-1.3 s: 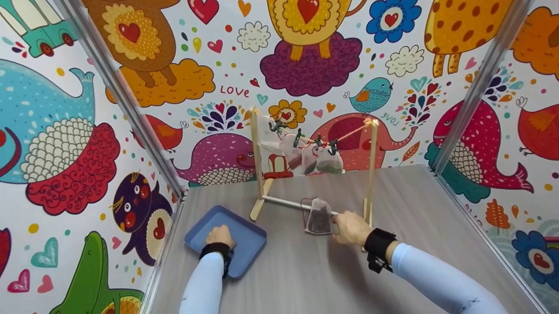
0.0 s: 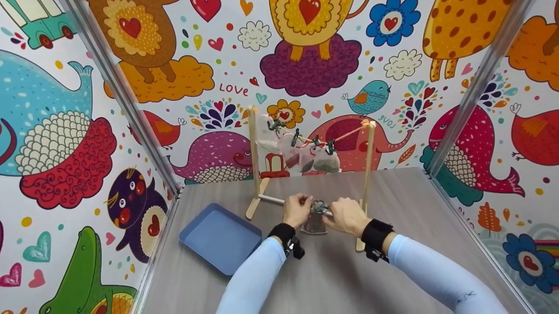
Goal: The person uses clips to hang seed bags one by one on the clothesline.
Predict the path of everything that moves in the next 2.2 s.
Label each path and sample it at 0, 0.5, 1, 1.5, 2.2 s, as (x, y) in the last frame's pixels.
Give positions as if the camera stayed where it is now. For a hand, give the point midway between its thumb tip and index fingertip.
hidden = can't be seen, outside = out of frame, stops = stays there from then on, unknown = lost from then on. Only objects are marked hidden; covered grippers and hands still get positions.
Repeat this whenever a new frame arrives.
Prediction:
white mesh bag of dark seeds: (314, 220) (315, 214) (316, 216) (329, 208) hidden
dark green clip: (321, 208) (328, 219) (337, 219) hidden hidden
left hand: (312, 203) (310, 222) (313, 233) (324, 218) unknown
right hand: (329, 222) (342, 229) (353, 222) (363, 148) unknown

